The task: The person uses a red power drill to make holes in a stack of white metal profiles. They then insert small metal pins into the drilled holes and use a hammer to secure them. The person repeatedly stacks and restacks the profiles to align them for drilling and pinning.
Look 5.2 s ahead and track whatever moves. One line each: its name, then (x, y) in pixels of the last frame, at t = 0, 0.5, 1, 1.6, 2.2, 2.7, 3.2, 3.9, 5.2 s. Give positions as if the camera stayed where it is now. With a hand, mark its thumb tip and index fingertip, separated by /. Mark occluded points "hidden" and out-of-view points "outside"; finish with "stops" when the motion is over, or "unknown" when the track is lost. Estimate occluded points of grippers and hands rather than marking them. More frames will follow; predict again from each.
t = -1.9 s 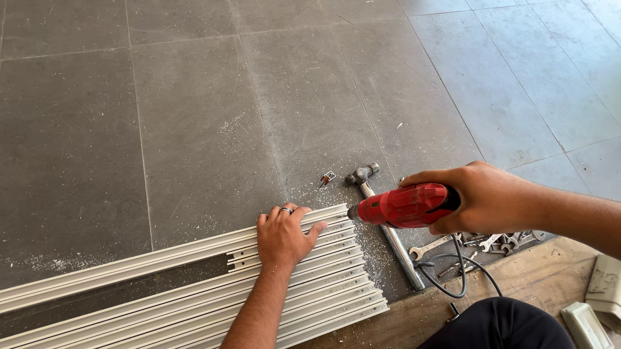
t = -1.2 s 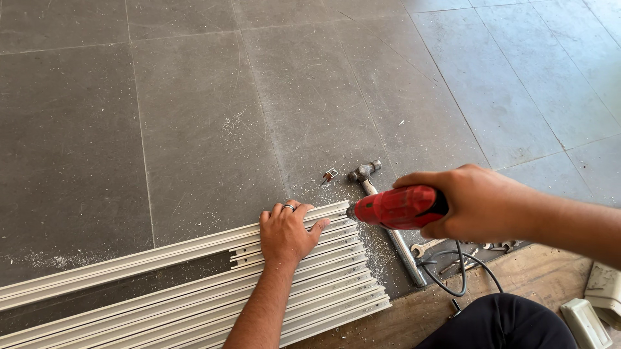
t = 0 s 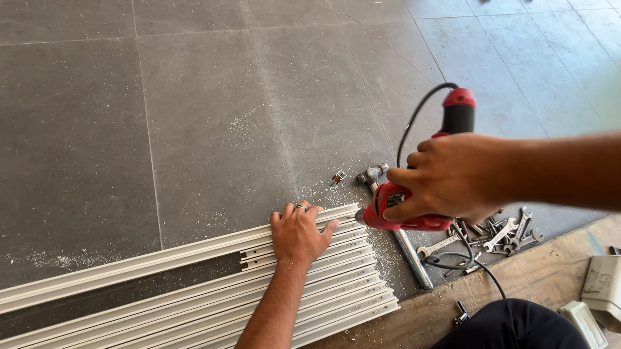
red corded power drill: (427, 189) (404, 193) (441, 187) (425, 190) (419, 191) (431, 178) (393, 165) (389, 165) (384, 164)
left hand: (339, 223)/(316, 212) (338, 225)/(318, 208) (329, 213)/(314, 209) stops
right hand: (456, 206)/(384, 215) (434, 218)/(370, 227) (469, 209)/(417, 168) (450, 216)/(404, 171) (450, 208)/(395, 178) (458, 205)/(386, 204) (423, 169)/(371, 188) (425, 172)/(370, 189) (418, 168)/(366, 190)

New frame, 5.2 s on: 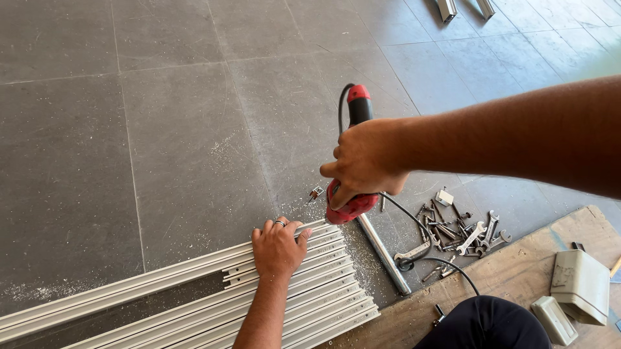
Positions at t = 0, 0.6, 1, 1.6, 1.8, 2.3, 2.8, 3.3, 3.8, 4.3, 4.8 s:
red corded power drill: (354, 179) (380, 187) (498, 155) (537, 295) (526, 292) (527, 304) stops
left hand: (310, 230)/(295, 224) (307, 229)/(294, 226) (295, 242)/(280, 218) (298, 289)/(277, 260) (302, 294)/(280, 265) (305, 301)/(284, 270) (312, 318)/(291, 281) outside/(307, 305) outside/(358, 303) (387, 320)/(382, 304) (376, 319)/(373, 305)
right hand: (385, 181)/(339, 204) (414, 196)/(352, 221) (505, 173)/(475, 148) (529, 317)/(537, 290) (511, 307)/(524, 283) (584, 331)/(603, 316) outside outside (467, 282)/(454, 293) (414, 299)/(401, 300) (408, 312)/(398, 302)

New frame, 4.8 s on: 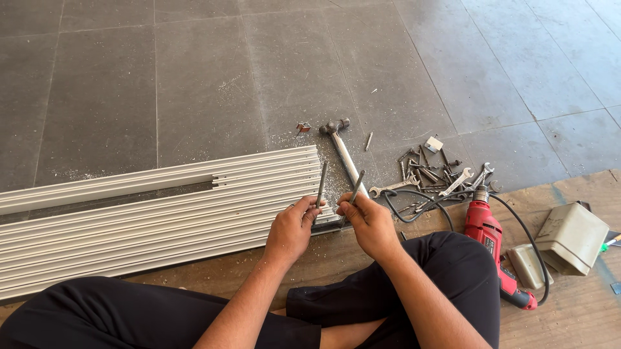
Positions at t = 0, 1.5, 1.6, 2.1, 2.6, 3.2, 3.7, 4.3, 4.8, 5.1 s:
black metal tool with two rod handles: (332, 211) (332, 208) (331, 208) (327, 205) (332, 208) (329, 205) (333, 198) (325, 201) (320, 196) (321, 191)
left hand: (320, 210)/(322, 203) (323, 173)/(332, 194) (323, 173)/(333, 193) (325, 179)/(333, 199) (327, 163)/(335, 178) (324, 159)/(333, 174) (331, 167)/(337, 182) (321, 154)/(329, 163) (320, 154)/(326, 165) (319, 160)/(326, 175)
right hand: (344, 205)/(341, 201) (348, 170)/(344, 175) (347, 167)/(343, 174) (342, 151)/(338, 164) (355, 178)/(354, 181) (349, 169)/(348, 176) (345, 143)/(347, 157) (347, 170)/(346, 174) (339, 154)/(340, 160) (333, 135)/(337, 152)

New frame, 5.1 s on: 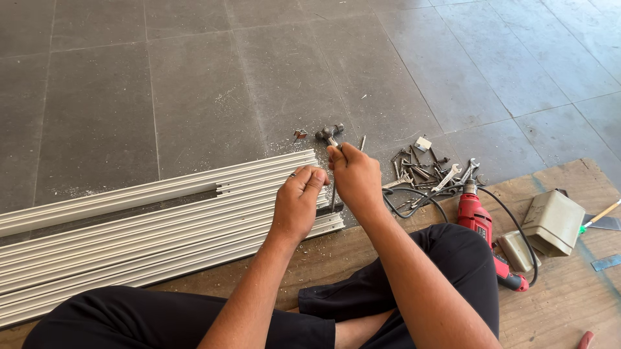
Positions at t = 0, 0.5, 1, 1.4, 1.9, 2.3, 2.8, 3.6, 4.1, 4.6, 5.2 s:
black metal tool with two rod handles: (327, 199) (328, 201) (323, 197) (319, 194) (316, 192) (316, 195) (316, 192) (312, 181) (312, 184) (311, 182) (309, 171)
left hand: (321, 170)/(327, 184) (320, 162)/(326, 171) (314, 150)/(321, 159) (305, 147)/(313, 156) (307, 154)/(314, 165) (308, 162)/(314, 172) (305, 144)/(313, 154) (305, 155)/(313, 165) (304, 141)/(313, 149) (302, 139)/(310, 147) (303, 148)/(311, 156)
right hand: (332, 146)/(336, 162) (340, 170)/(340, 172) (335, 166)/(336, 168) (327, 161)/(328, 162) (322, 146)/(326, 156) (320, 145)/(326, 159) (328, 156)/(329, 159) (316, 130)/(324, 147) (327, 150)/(328, 152) (321, 143)/(323, 149) (310, 115)/(316, 131)

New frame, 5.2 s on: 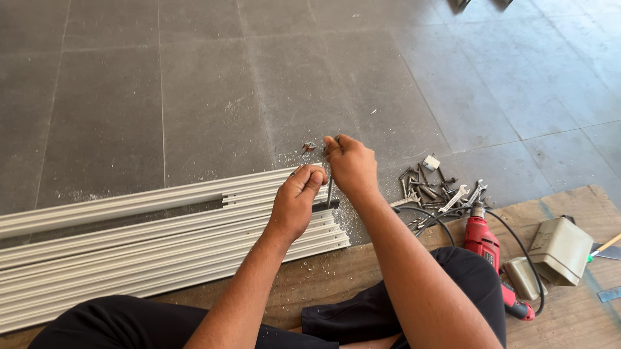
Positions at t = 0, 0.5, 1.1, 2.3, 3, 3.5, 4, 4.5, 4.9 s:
black metal tool with two rod handles: (323, 195) (326, 194) (324, 198) (325, 185) (322, 187) (319, 186) (324, 179) stops
left hand: (319, 172)/(326, 180) (320, 150)/(327, 158) (319, 153)/(326, 161) (317, 140)/(326, 147) (314, 149)/(322, 156) (313, 158)/(321, 166) (316, 139)/(323, 144) stops
right hand: (327, 139)/(331, 154) (341, 160)/(343, 167) (337, 159)/(338, 166) (338, 150)/(340, 156) (330, 145)/(334, 157) (321, 132)/(325, 148) (335, 146)/(336, 150) (332, 145)/(334, 151) (331, 148)/(332, 155)

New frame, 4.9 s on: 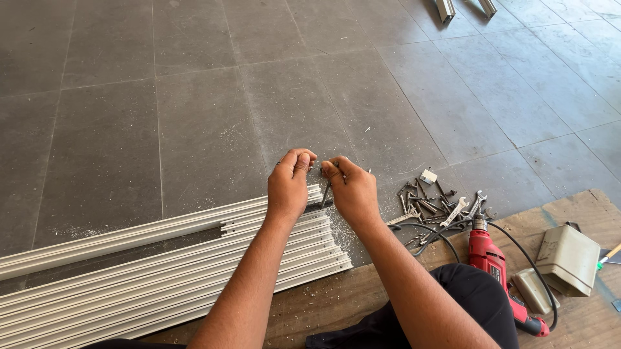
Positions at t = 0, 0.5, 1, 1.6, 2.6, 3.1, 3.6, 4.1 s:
black metal tool with two rod handles: (316, 196) (314, 195) (311, 198) (314, 189) (310, 188) (311, 174) (309, 179) (306, 175)
left hand: (305, 154)/(314, 158) (304, 158)/(312, 164) (304, 163)/(311, 168) (304, 145)/(313, 151) (302, 155)/(312, 160) (303, 134)/(313, 141) (299, 139)/(309, 145) (299, 153)/(309, 160)
right hand: (325, 163)/(326, 170) (318, 148)/(323, 158) (314, 149)/(319, 158) (323, 156)/(326, 159) (314, 143)/(318, 152) (321, 140)/(324, 146) (315, 140)/(318, 147) (306, 123)/(311, 138)

